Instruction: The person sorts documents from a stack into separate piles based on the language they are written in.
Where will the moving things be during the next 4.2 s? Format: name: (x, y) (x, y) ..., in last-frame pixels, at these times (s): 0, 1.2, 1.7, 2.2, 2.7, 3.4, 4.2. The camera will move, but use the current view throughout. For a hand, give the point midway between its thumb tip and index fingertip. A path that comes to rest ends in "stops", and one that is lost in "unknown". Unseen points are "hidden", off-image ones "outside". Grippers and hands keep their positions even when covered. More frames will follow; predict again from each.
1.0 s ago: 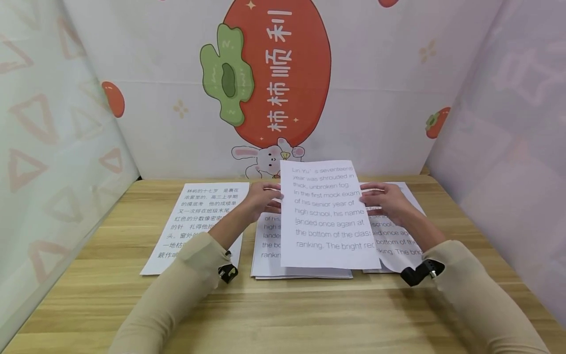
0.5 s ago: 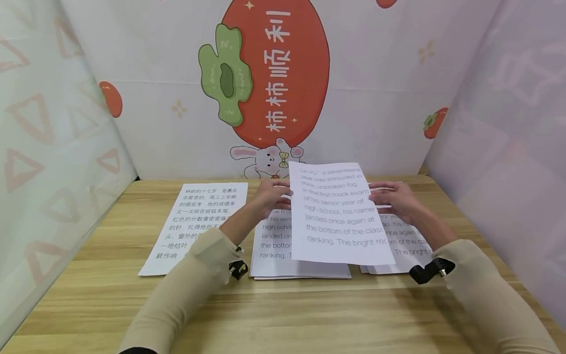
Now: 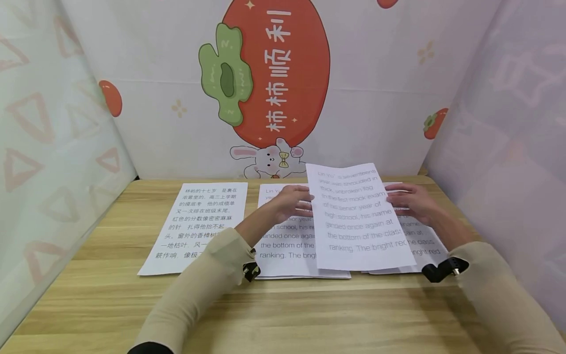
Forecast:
white sheet with English text: (356, 213) (388, 218) (395, 223) (397, 226) (391, 224) stops
left hand: (313, 195) (351, 206) (360, 210) (362, 210) (360, 210) (319, 208) (275, 203)
right hand: (386, 194) (417, 196) unknown

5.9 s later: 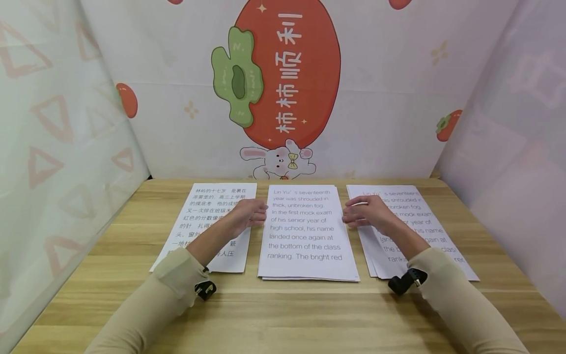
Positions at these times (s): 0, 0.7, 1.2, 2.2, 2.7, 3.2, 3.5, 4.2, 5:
white sheet with English text: (306, 228) (306, 226) (307, 228) (318, 229) (337, 228) (358, 224) (373, 225) (390, 224) (405, 221)
left hand: (265, 206) (267, 205) (267, 204) (277, 206) (296, 203) (316, 201) (329, 202) (352, 208) (370, 217)
right hand: (347, 208) (345, 207) (343, 207) (351, 205) (370, 202) (392, 200) (403, 201) (416, 197) (435, 195)

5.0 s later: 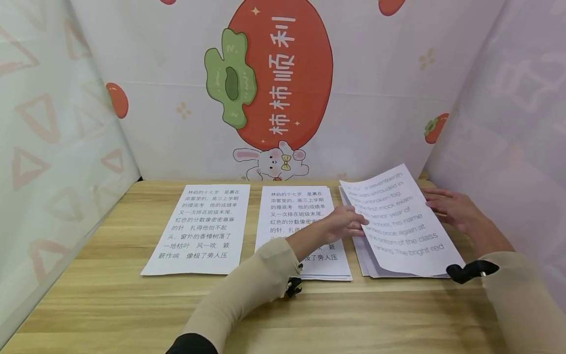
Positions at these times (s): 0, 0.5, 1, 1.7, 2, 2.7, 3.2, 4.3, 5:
left hand: (362, 218) (365, 220) (360, 223) (307, 209) (286, 208) (260, 209) (258, 211) (257, 206) (256, 207)
right hand: (424, 196) (430, 202) (434, 208) (379, 207) (362, 212) (348, 214) stops

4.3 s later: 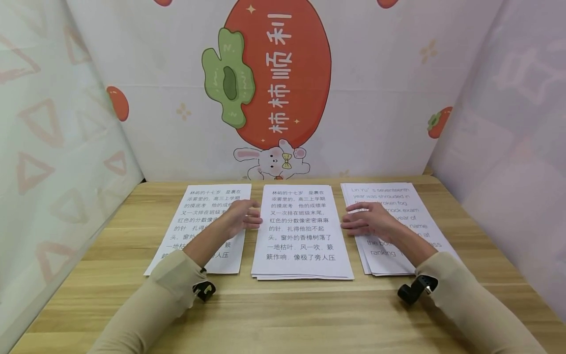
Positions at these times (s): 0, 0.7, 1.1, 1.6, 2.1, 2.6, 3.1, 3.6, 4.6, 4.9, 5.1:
white sheet with Chinese text: (299, 227) (299, 227) (299, 227) (301, 225) (299, 223) (291, 217) (294, 216) (293, 218) (280, 217) (271, 215) (263, 213)
left hand: (257, 205) (256, 206) (256, 205) (263, 210) (263, 211) (256, 206) (258, 205) (256, 205) (241, 203) (232, 202) (224, 201)
right hand: (349, 213) (347, 213) (347, 214) (347, 214) (346, 214) (345, 214) (337, 213) (334, 212) (320, 213) (312, 210) (305, 208)

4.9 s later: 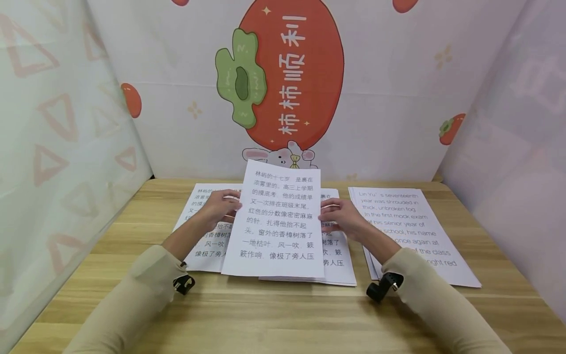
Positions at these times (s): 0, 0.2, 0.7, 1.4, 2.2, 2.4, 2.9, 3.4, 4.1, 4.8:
white sheet with Chinese text: (279, 216) (271, 214) (245, 216) (222, 218) (213, 225) stops
left hand: (240, 202) (231, 200) (208, 198) (184, 201) (177, 204) (177, 202) (212, 206) (245, 213) (261, 219) (262, 219)
right hand: (320, 213) (312, 211) (287, 209) (267, 212) (259, 211) (265, 210) (295, 209) (339, 208) (354, 214) (357, 214)

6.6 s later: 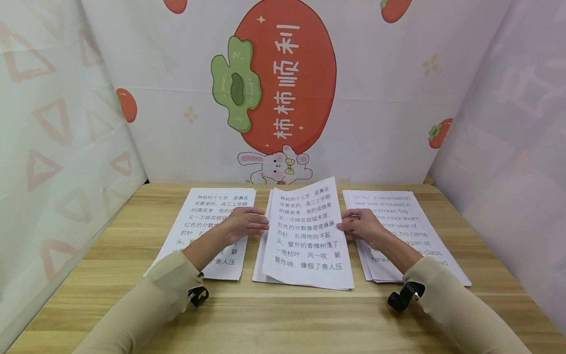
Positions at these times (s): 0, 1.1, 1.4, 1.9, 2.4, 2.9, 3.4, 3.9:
white sheet with Chinese text: (306, 231) (306, 217) (302, 216) (305, 214) (295, 211) (274, 206) (259, 206) (245, 209)
left hand: (264, 218) (274, 214) (273, 212) (271, 209) (256, 207) (234, 203) (217, 200) (204, 202)
right hand: (339, 223) (341, 216) (340, 215) (341, 216) (332, 209) (314, 204) (298, 202) (284, 202)

